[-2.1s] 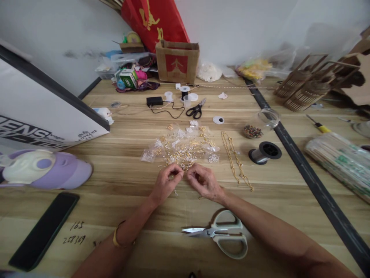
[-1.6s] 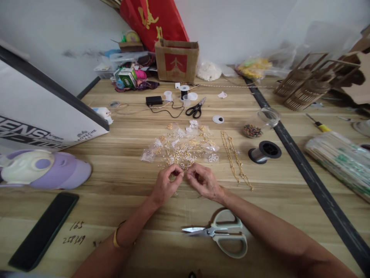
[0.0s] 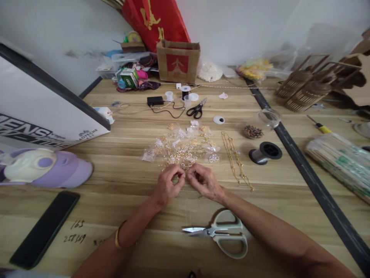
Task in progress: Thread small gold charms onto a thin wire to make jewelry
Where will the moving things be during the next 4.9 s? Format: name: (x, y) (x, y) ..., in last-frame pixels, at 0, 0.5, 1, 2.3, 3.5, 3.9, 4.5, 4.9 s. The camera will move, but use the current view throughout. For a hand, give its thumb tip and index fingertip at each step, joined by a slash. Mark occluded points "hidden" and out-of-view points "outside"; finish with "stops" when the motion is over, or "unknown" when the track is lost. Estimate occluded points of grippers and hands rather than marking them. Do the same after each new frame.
left hand: (183, 175)/(183, 179) (184, 176)/(185, 180) (183, 175)/(184, 180) (185, 173)/(184, 177) (185, 173)/(185, 175) (186, 174)/(186, 172) (185, 172)/(185, 170) (184, 171)/(183, 170)
right hand: (189, 177)/(189, 180) (189, 176)/(189, 179) (188, 174)/(186, 175) (193, 174)/(192, 177) (187, 175)/(187, 176) (190, 171)/(189, 173) stops

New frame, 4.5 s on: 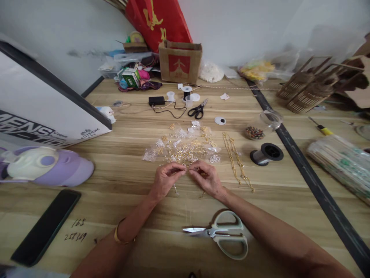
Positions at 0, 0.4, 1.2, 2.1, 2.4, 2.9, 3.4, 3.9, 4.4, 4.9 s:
right hand: (190, 172)/(189, 172) (190, 172)/(188, 172) (191, 171)/(189, 172) (197, 163)/(196, 165) (197, 163)/(196, 166) (197, 163)/(195, 165) (193, 168)/(192, 171) (193, 169)/(191, 171) (192, 172)/(190, 174) (192, 173)/(190, 174)

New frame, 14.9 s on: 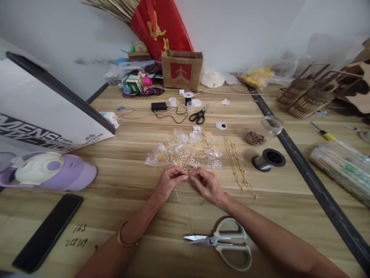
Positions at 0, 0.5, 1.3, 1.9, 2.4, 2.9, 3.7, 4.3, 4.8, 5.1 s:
thin wire strung with gold beads: (190, 191) (190, 191) (189, 190) (189, 190) (189, 190) (189, 190) (189, 191) (191, 195) (192, 197) (191, 199)
left hand: (189, 178)/(187, 176) (189, 179)/(187, 176) (188, 176)/(185, 175) (187, 175)/(184, 175) (187, 175)/(185, 175) (188, 176)/(185, 175) (188, 175)/(187, 178) (187, 175)/(186, 177) (186, 177)/(185, 179) (190, 184)/(186, 187)
right hand: (192, 179)/(191, 180) (191, 179)/(190, 180) (190, 179)/(187, 180) (191, 180)/(190, 179) (191, 180)/(190, 179) (191, 180)/(191, 180) (191, 180)/(191, 180) (206, 166)/(197, 176) (214, 160)/(202, 167) (212, 160)/(201, 170)

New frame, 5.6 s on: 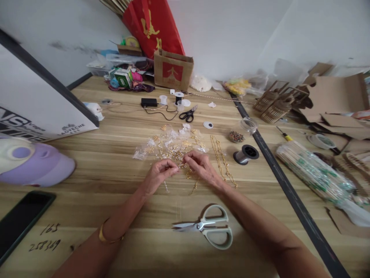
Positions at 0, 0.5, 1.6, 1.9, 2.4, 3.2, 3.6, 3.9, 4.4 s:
thin wire strung with gold beads: (181, 185) (181, 187) (192, 185) (190, 185) (183, 186) stops
left hand: (178, 169)/(178, 172) (180, 171)/(178, 174) (186, 181)/(187, 184) (184, 178)/(186, 181) (180, 171)/(179, 174) (175, 164)/(173, 166) (177, 165)/(175, 168) (179, 168)/(177, 171) (181, 172)/(179, 174)
right hand: (186, 159)/(184, 164) (192, 170)/(191, 172) (206, 164)/(206, 166) (202, 166)/(202, 167) (199, 170)/(202, 174) (201, 169)/(202, 173) (201, 171)/(203, 175) (200, 172)/(202, 176) (199, 172)/(202, 178)

